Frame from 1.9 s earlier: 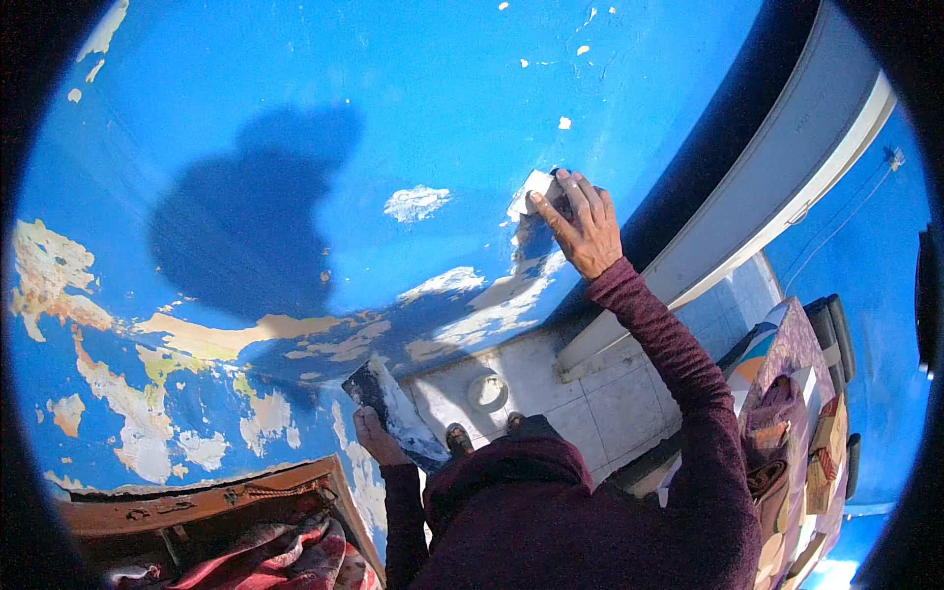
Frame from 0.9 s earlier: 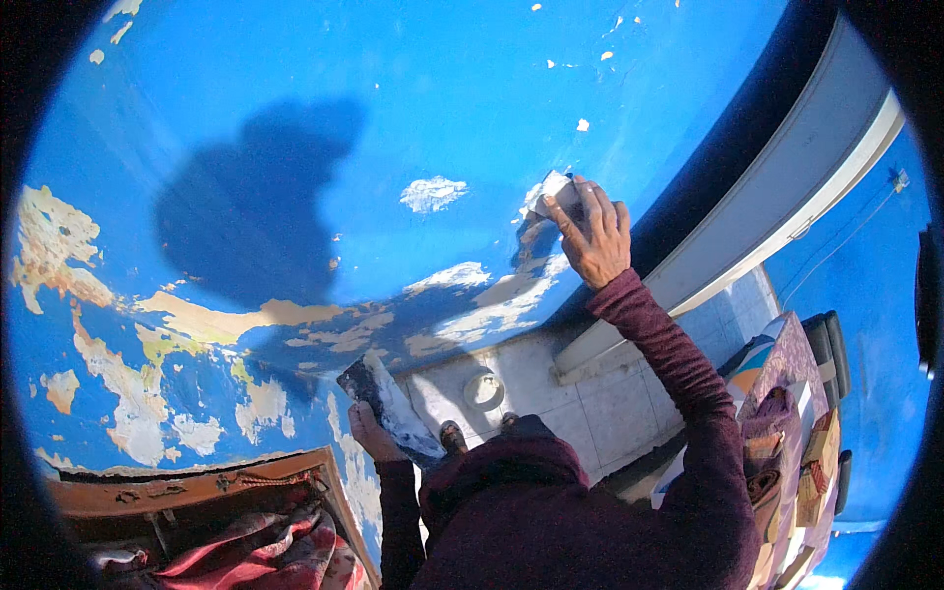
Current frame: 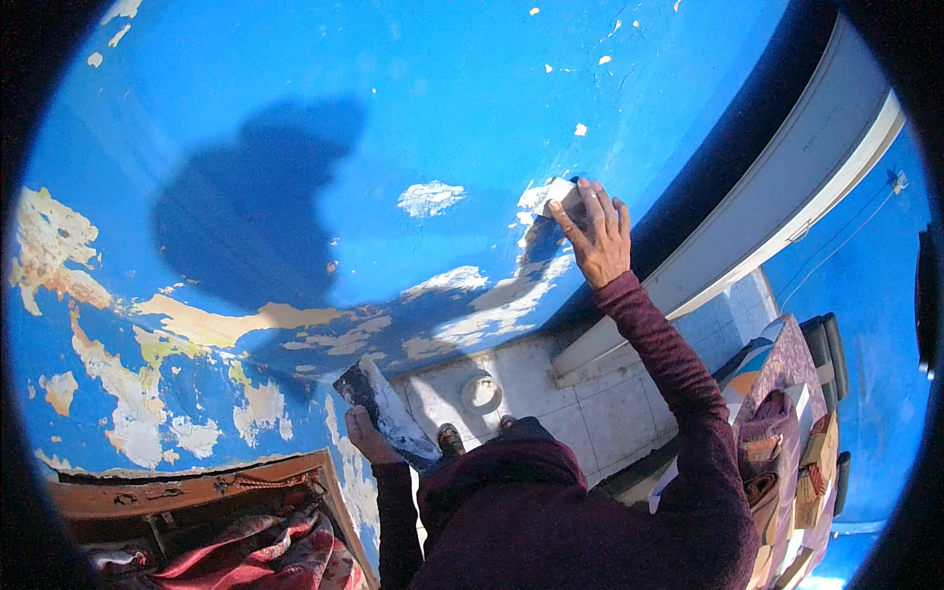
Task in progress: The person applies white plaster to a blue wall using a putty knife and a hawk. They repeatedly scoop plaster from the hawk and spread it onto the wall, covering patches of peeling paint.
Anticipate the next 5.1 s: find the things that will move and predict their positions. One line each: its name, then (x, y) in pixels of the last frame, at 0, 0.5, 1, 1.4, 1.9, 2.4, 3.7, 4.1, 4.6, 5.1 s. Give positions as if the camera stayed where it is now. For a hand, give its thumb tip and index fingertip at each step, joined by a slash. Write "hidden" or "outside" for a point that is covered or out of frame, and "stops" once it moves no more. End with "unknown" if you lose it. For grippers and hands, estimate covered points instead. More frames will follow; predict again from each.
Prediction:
small putty knife: (565, 199) (550, 200) (548, 201) (581, 207) (596, 207) (499, 364) (520, 246) (475, 265) (519, 241) (528, 237)
wide plaster-covered metal hawk: (383, 412) (390, 404) (389, 407) (390, 405) (402, 395) (432, 346) (342, 365) stops
left hand: (357, 407)/(368, 412) (362, 403)/(372, 408) (359, 401)/(372, 406) (360, 401)/(373, 404) (375, 388)/(384, 389) (406, 343)/(414, 345) (318, 361)/(321, 362) (317, 349)/(329, 345) stops
right hand: (584, 228)/(554, 204) (567, 234)/(539, 204) (566, 239)/(542, 207) (591, 241)/(573, 215) (604, 244)/(589, 211) (499, 398)/(496, 351) (497, 248)/(525, 245) (465, 273)/(491, 262) (497, 253)/(517, 246) (500, 242)/(530, 240)

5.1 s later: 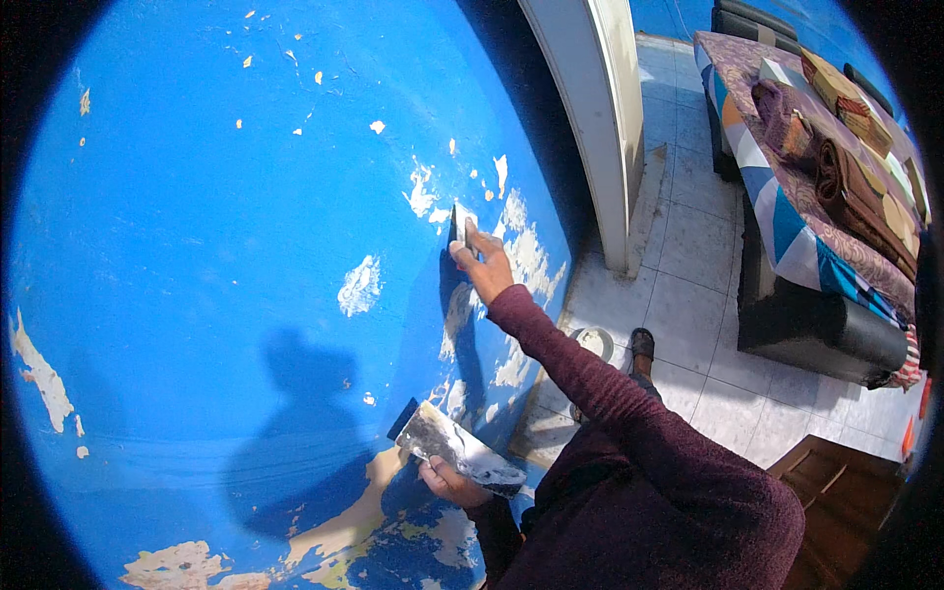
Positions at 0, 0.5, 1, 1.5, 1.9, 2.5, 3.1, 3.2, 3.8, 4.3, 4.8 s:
small putty knife: (463, 226) (467, 275) (472, 238) (496, 299) (502, 371) (501, 259) (475, 291) (494, 268) (471, 275) (475, 258) (485, 250)
wide plaster-covered metal hawk: (456, 448) (459, 443) (459, 450) (466, 421) (459, 377) (453, 401) (460, 413) stops
left hand: (431, 458)/(434, 444) (434, 452)/(437, 439) (461, 457)/(435, 454) (441, 431)/(452, 428) (447, 398)/(453, 392) (426, 408)/(426, 399) (432, 418)/(432, 410) stops
right hand: (450, 253)/(468, 225) (460, 304)/(463, 263) (480, 266)/(467, 230) (505, 326)/(492, 292) (525, 404)/(501, 363) (505, 264)/(500, 250) (473, 301)/(480, 278) (489, 276)/(490, 266) (473, 287)/(475, 271) (456, 288)/(472, 258) (481, 255)/(480, 258)

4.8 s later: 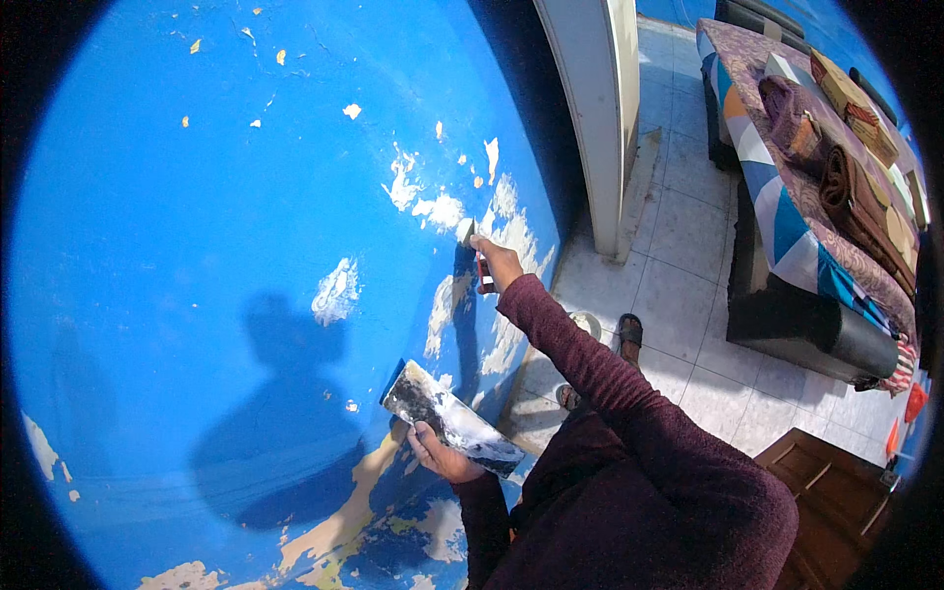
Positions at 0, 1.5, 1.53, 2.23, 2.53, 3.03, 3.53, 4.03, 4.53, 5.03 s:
small putty knife: (472, 240) (428, 235) (426, 235) (436, 224) (407, 260) (427, 260) (419, 220) (452, 232) (423, 245) (446, 218)
right hand: (467, 246)/(466, 248) (410, 269)/(433, 223) (408, 271)/(430, 225) (427, 237)/(441, 231) (389, 293)/(414, 251) (421, 294)/(427, 246) (437, 252)/(416, 213) (449, 271)/(458, 222) (413, 280)/(423, 229) (437, 248)/(449, 204)

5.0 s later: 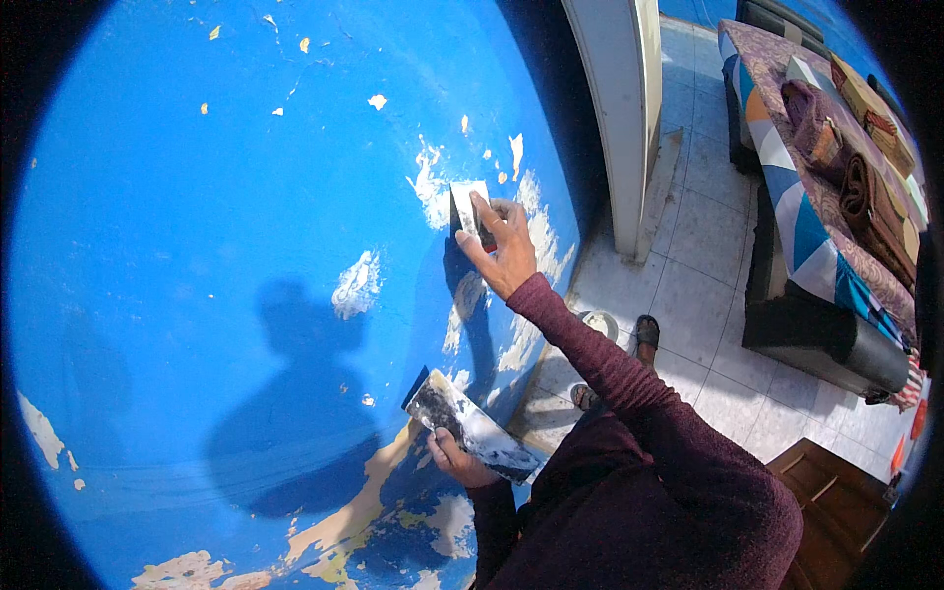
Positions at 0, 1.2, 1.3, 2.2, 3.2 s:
small putty knife: (472, 211) (476, 201) (467, 219) (495, 253) (460, 268)
right hand: (462, 241)/(476, 197) (462, 230)/(479, 195) (453, 251)/(469, 208) (488, 278)/(499, 241) (444, 302)/(457, 257)

